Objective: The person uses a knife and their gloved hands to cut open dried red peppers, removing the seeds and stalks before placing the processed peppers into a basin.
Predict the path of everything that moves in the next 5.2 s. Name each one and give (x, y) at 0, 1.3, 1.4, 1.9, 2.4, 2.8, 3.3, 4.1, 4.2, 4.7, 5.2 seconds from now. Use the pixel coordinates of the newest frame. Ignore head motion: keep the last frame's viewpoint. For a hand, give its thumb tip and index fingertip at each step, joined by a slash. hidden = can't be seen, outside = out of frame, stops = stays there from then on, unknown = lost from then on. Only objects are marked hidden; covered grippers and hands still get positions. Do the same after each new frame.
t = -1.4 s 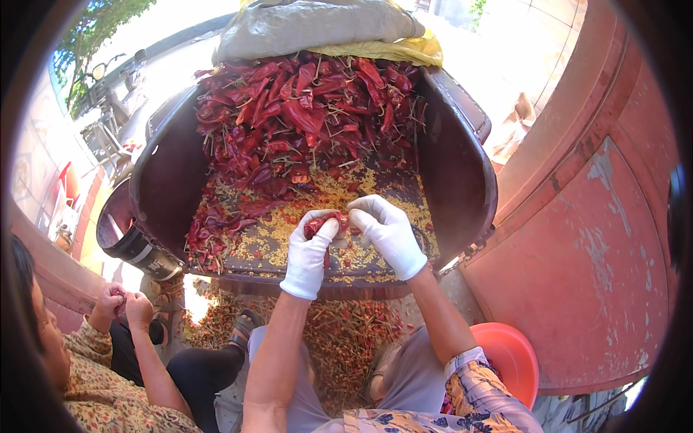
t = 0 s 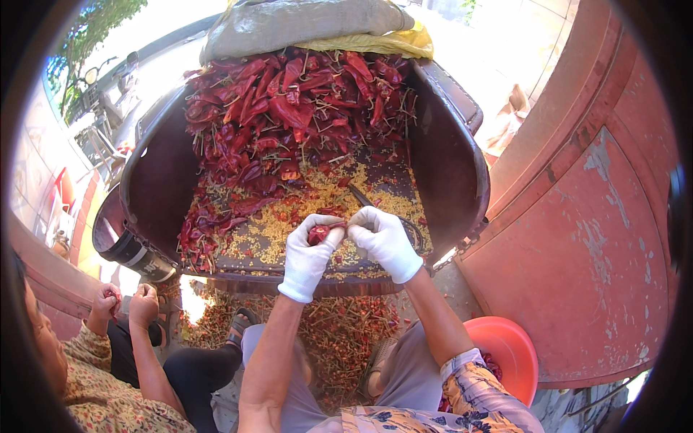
handful of dried red peppers: (321, 233) (312, 227) (318, 227) (298, 222) (292, 223) (283, 226) (300, 216) (284, 225) (284, 221) (295, 211) (284, 219)
small dried red pepper: hidden hidden hidden hidden hidden hidden hidden (337, 178) (335, 166) (316, 195) (310, 216)
left hand: (339, 228)/(338, 222) (324, 223)/(325, 209) (335, 231)/(331, 215) (315, 215)/(315, 217) (297, 212)/(298, 209) (302, 212)/(301, 218) (313, 207)/(314, 201) (298, 210)/(297, 214) (299, 209)/(297, 213) (315, 206)/(311, 206) (291, 203)/(290, 205)
right hand: (351, 229)/(352, 228) (360, 224)/(363, 228) (360, 214)/(361, 207) (347, 175)/(348, 170) (332, 172)/(332, 167) (332, 168)/(333, 164) (332, 208)/(328, 209) (346, 171)/(353, 168) (340, 174)/(346, 171) (332, 204)/(333, 198) (333, 211)/(330, 206)

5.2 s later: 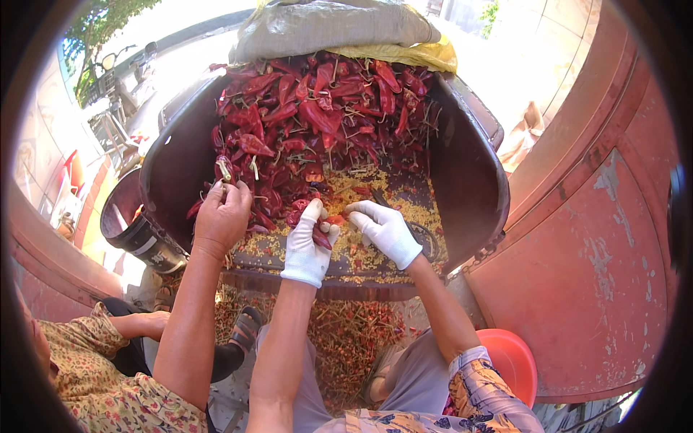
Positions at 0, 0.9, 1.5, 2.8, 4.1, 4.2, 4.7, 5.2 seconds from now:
handful of dried red peppers: (306, 220) (314, 220) (351, 230) (286, 225) (337, 231) (337, 230) (338, 235) (303, 233)
left hand: (315, 204)/(312, 206) (324, 212)/(327, 212) (370, 237)/(364, 228) (307, 212)/(299, 211) (361, 233)/(358, 228) (360, 234)/(358, 229) (362, 233)/(358, 231) (293, 205)/(298, 210)
right hand: (355, 216)/(351, 210) (365, 216)/(367, 215) (375, 220)/(371, 212) (369, 249)/(359, 247) (377, 232)/(373, 232) (378, 232)/(373, 233) (373, 236)/(373, 235) (364, 262)/(365, 274)

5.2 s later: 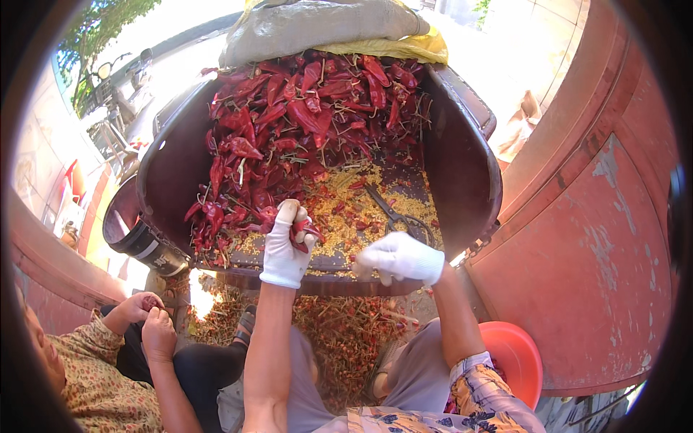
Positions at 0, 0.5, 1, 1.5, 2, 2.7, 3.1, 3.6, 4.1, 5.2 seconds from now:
handful of dried red peppers: (299, 228) (298, 222) (299, 220) (300, 219) (319, 216) (305, 214) (315, 216) (334, 223) (339, 229) (340, 235)
left hand: (288, 202)/(293, 206) (311, 209)/(310, 205) (311, 207)/(315, 206) (313, 207)/(313, 207) (344, 214)/(325, 206) (331, 205)/(323, 202) (342, 209)/(331, 201) (362, 225)/(352, 212) (366, 228)/(355, 213) (368, 240)/(367, 224)
right hand: (361, 256)/(362, 268) (357, 179)/(360, 175) (323, 176)/(329, 167) (323, 179)/(323, 160) (344, 192)/(339, 198) (336, 172)/(332, 182) (379, 200)/(374, 216) (366, 214)/(365, 206) (369, 218)/(367, 206) (382, 215)/(372, 217)

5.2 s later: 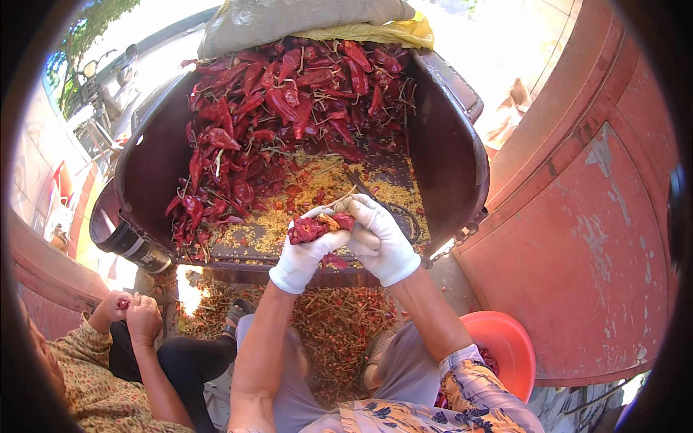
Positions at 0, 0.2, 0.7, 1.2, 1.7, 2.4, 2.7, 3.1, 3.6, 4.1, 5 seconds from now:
handful of dried red peppers: (316, 227) (313, 224) (315, 236) (281, 210) (286, 210) (306, 214) (295, 220) (289, 220) (297, 224) (315, 237) (292, 226)
long dried red pepper: (346, 150) (346, 150) (346, 150) (346, 150) (348, 138) (316, 208) (309, 218) (295, 209) (313, 218) hidden hidden
left hand: (346, 231)/(344, 215) (343, 220)/(342, 220) (337, 237)/(341, 234) (291, 196)/(300, 196) (308, 202)/(306, 197) (333, 215)/(321, 198) (320, 220)/(319, 210) (314, 213)/(308, 204) (317, 220)/(315, 209) (319, 224)/(312, 208) (306, 218)/(304, 210)
right hand: (359, 204)/(348, 207) (354, 201)/(352, 196) (373, 189)/(365, 191) (363, 175)/(370, 174) (363, 155)/(370, 153) (329, 196)/(332, 189) (333, 192)/(331, 198) (321, 205)/(320, 197) (343, 197)/(336, 193) (332, 202)/(330, 202) (404, 172)/(395, 165)

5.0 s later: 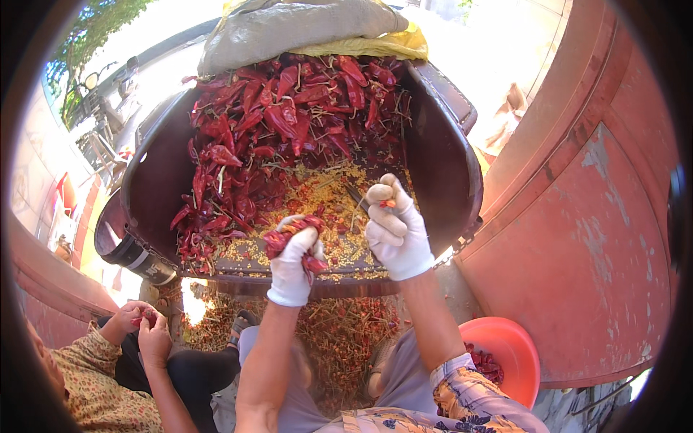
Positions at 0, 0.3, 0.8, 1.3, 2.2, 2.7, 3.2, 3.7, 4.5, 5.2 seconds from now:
handful of dried red peppers: (295, 238) (288, 230) (296, 230) (312, 237) (506, 375) hidden hidden hidden hidden hidden
heap of dried red peppers: (288, 119) (288, 119) (288, 119) (288, 119) (288, 119) (288, 119) (288, 119) (288, 119) (293, 137) (297, 146)
left hand: (308, 230)/(306, 223) (287, 213)/(291, 214) (300, 216)/(303, 212) (317, 220)/(319, 214) (503, 378)/(520, 332) (281, 215)/(289, 214) (296, 215)/(301, 213) (280, 216)/(285, 213) (299, 219)/(302, 214) (300, 214)/(297, 207)
right hand: (401, 185)/(392, 178) (363, 222)/(364, 214) (354, 219)/(354, 217) (360, 236)/(354, 232) (293, 325)/(291, 320) (352, 208)/(356, 197) (333, 178)/(331, 170) (321, 161)/(324, 155) (317, 135)/(317, 114) (341, 92)/(372, 63)

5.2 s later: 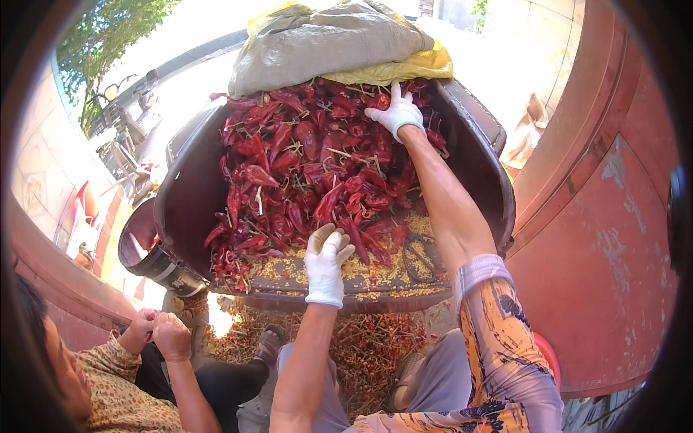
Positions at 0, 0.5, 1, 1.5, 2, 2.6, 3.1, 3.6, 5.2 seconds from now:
black metal scissors: (418, 245) (418, 245) (418, 245) (418, 245) (418, 245) (417, 254) (417, 259) (425, 260) (417, 299)
dried red pepper: hidden (352, 220) (352, 220) (352, 220) (346, 230) (361, 248) (368, 257) (365, 242) (389, 286)
left hand: (335, 234)/(330, 226) (326, 233)/(322, 225) (324, 229)/(323, 221) (354, 250)/(334, 250) (335, 247)/(332, 243) (366, 255)/(367, 239) (376, 265)/(377, 261) (371, 247)/(369, 241) (401, 300)/(401, 293)
right hand: (370, 112)/(398, 82) (372, 179)/(369, 154) (388, 188)/(385, 167) (377, 228)/(374, 219) (370, 239)/(365, 227) (372, 257)/(368, 236) (419, 267)/(425, 240) (429, 266)/(433, 243) (417, 326)/(425, 288)

